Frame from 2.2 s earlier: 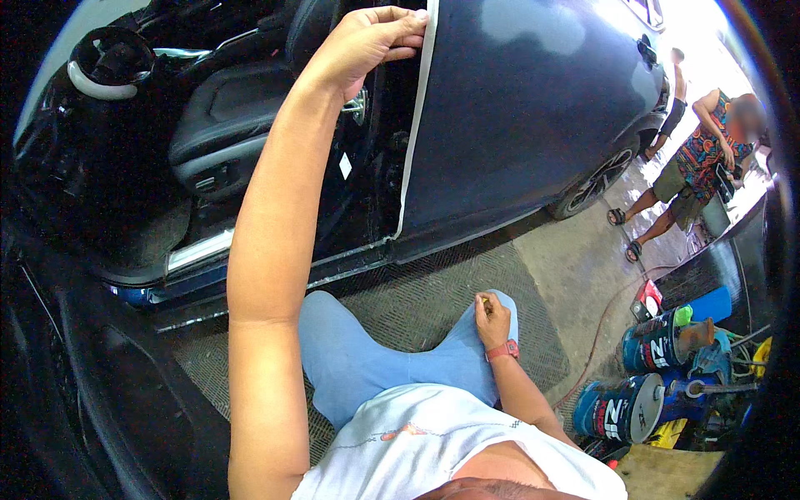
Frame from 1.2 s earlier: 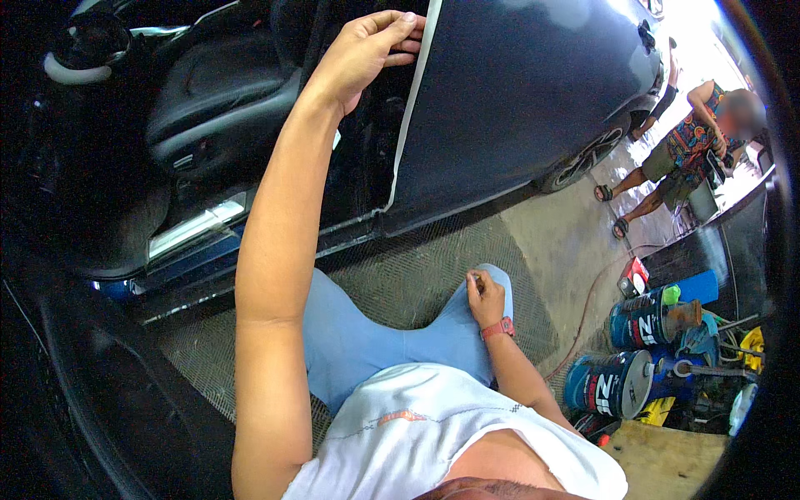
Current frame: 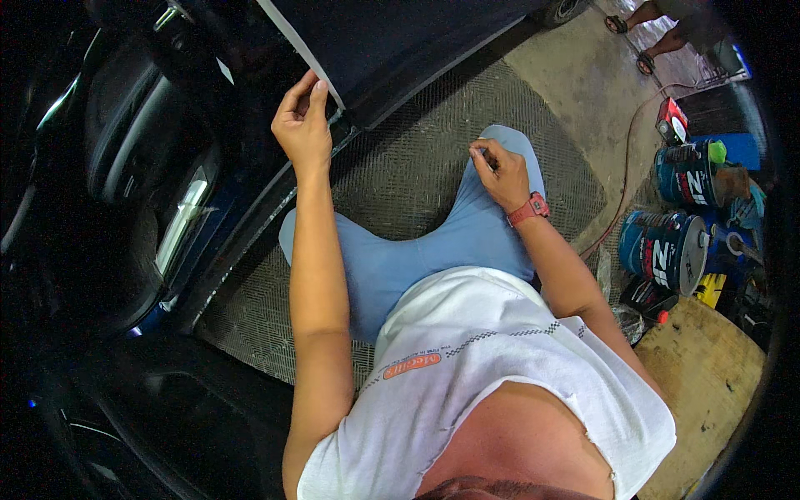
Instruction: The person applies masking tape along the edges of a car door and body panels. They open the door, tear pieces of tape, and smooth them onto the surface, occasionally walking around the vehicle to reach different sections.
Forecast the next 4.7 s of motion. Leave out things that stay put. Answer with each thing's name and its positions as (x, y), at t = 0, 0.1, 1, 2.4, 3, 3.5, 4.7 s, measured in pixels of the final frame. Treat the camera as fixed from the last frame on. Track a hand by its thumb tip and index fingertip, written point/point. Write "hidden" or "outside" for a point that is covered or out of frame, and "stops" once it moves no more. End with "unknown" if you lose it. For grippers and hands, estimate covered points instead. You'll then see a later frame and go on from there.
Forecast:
left hand: (323, 82)/(315, 73) (328, 89)/(319, 80) (381, 301)/(361, 287) unknown
right hand: (473, 153)/(475, 148) (470, 160)/(471, 154) (526, 248)/(510, 204) (637, 160)/(629, 156) (636, 163)/(633, 160) (662, 211)/(659, 212) (668, 178)/(662, 178)

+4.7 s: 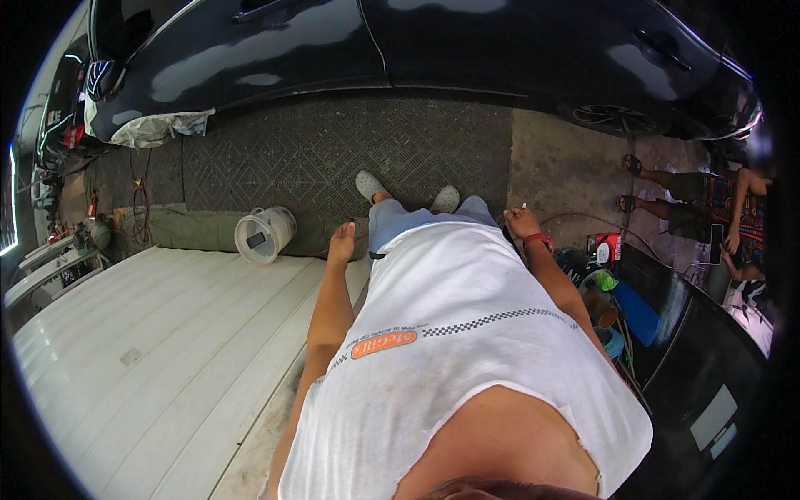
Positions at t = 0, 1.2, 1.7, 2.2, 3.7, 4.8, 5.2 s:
dark blue front car door: (231, 37) (231, 37) (239, 22) (241, 22) (187, 78) (188, 91) (173, 133)
left hand: (353, 223)/(348, 224) (297, 13)/(283, 0) (306, 7)/(285, 9) (304, 12)/(280, 10) (271, 174)/(240, 140) (262, 189)/(228, 144) (258, 217)/(220, 169)
right hand: (504, 211)/(508, 213) (472, 251)/(475, 253) (441, 260)/(444, 267) (462, 253)/(462, 260) (450, 262)/(454, 270) (502, 220)/(503, 228) (540, 215)/(540, 221)

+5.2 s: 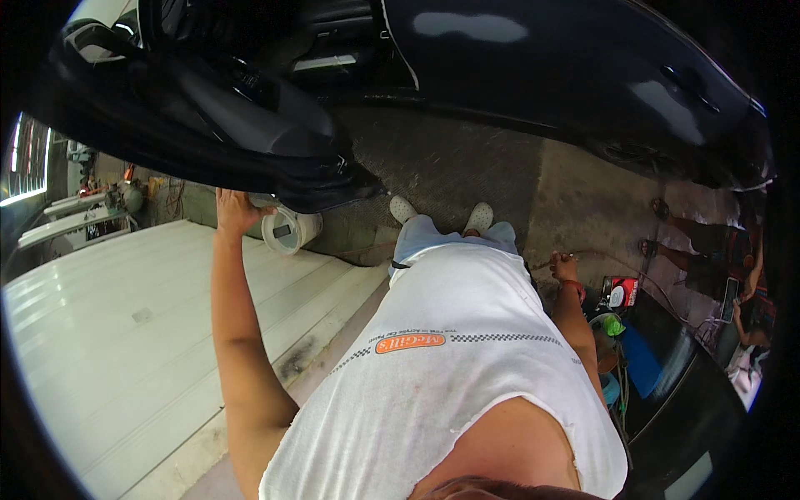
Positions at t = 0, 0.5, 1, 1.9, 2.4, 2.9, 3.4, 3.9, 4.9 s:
dark blue front car door: (206, 125) (212, 140) (234, 144) (340, 165) (310, 170) (308, 181) (341, 217) (350, 203) (325, 197)
masking tape roll with yellow core: hidden hidden hidden (495, 153) (477, 137) (464, 128) (454, 144) stops
left hand: (275, 214)/(245, 166) (280, 194)/(218, 202) (282, 200)/(234, 214) (313, 218)/(299, 249) (363, 196)/(337, 216) (348, 201)/(320, 235) (268, 212)/(261, 288) (283, 207)/(257, 251) (395, 226)/(367, 216)
right hand: (554, 251)/(553, 256) (526, 214)/(532, 214) (533, 216)/(538, 216) (480, 168)/(485, 158) (461, 149)/(464, 139) (452, 140)/(452, 129) (447, 164)/(447, 151) (451, 162)/(453, 152) (442, 163)/(439, 148)

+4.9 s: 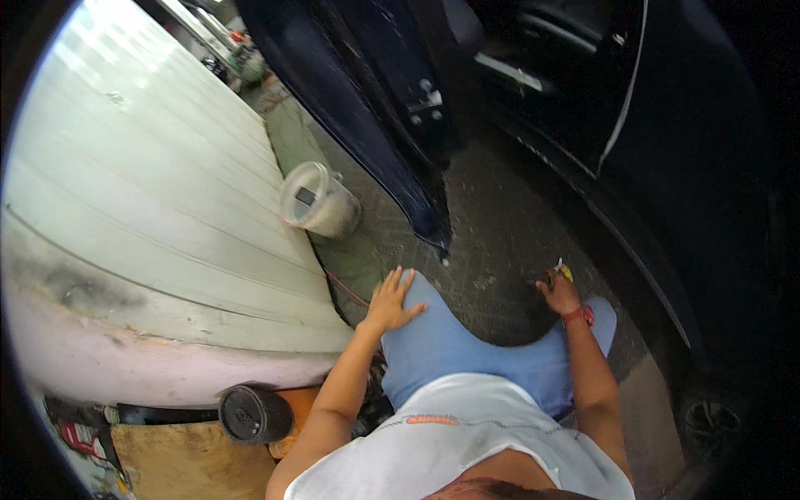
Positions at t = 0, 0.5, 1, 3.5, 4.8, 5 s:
masking tape roll with yellow core: (564, 272) (348, 205) (339, 196) hidden (369, 118) (372, 111)
left hand: (417, 307)/(398, 265) (325, 189)/(331, 170) (240, 62)/(241, 66) unknown
right hand: (536, 283)/(544, 264) (355, 237)/(345, 155) (336, 179)/(318, 106) (341, 115)/(289, 71) (349, 103)/(296, 72) (344, 89)/(312, 59)

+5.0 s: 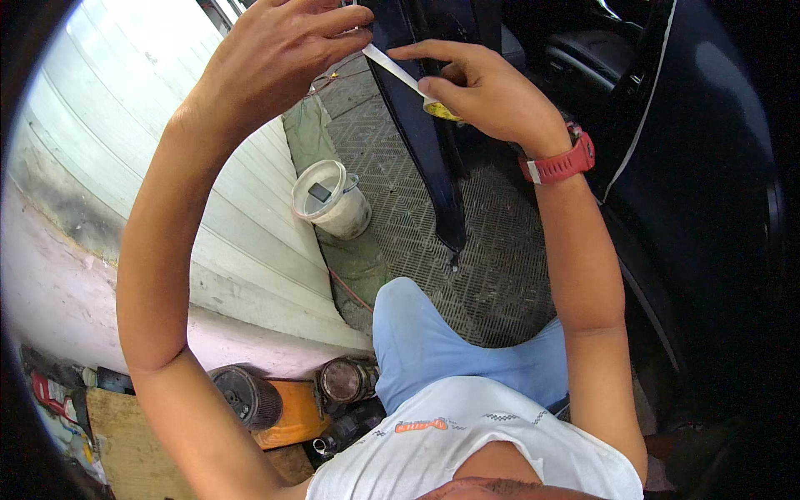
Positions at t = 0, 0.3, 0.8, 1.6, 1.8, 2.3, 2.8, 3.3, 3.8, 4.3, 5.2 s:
masking tape roll with yellow core: (442, 107) (466, 183) (436, 183) (464, 216) (450, 212) (453, 226) (456, 238) hidden hidden hidden hidden
left hand: (322, 42)/(356, 33) (321, 44)/(366, 31) (320, 67)/(365, 60) (352, 125)/(397, 113) (352, 128)/(396, 114) (407, 199)/(421, 180) (411, 209)/(426, 187) (423, 234)/(433, 215) (419, 237)/(429, 219) (414, 251)/(430, 233) (409, 254)/(437, 230)
right hand: (424, 84)/(399, 53) (470, 152)/(454, 149) (426, 163)/(436, 164) (461, 194)/(455, 192) (438, 194)/(446, 203) (438, 188)/(447, 191) (450, 221)/(449, 226) (439, 219)/(446, 223) (450, 239)/(450, 237) (438, 235)/(443, 235) (463, 247)/(464, 244)

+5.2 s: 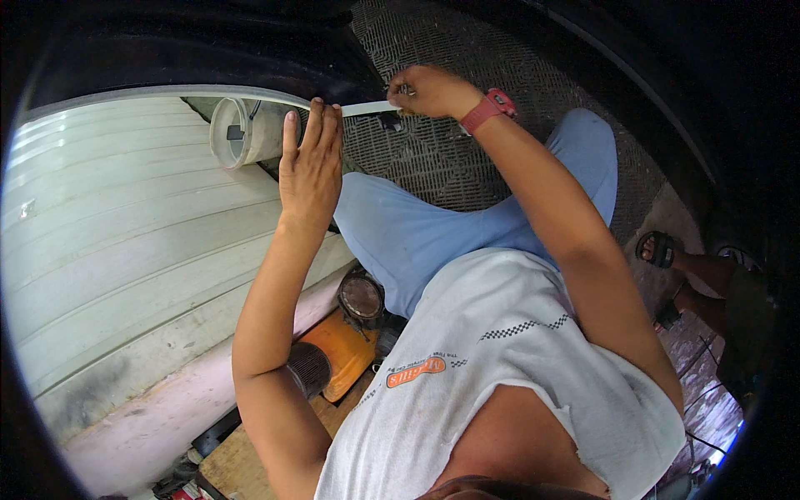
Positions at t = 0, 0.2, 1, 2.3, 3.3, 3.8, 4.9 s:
masking tape roll with yellow core: hidden hidden hidden (526, 109) (598, 100) hidden hidden
left hand: (324, 154)/(337, 108) (323, 155)/(334, 111) (358, 146)/(361, 110) (406, 157)/(409, 121) unknown
right hand: (389, 104)/(390, 97) (380, 110)/(385, 102) (381, 105)/(382, 99) (527, 85)/(522, 84) (590, 93)/(589, 81) unknown

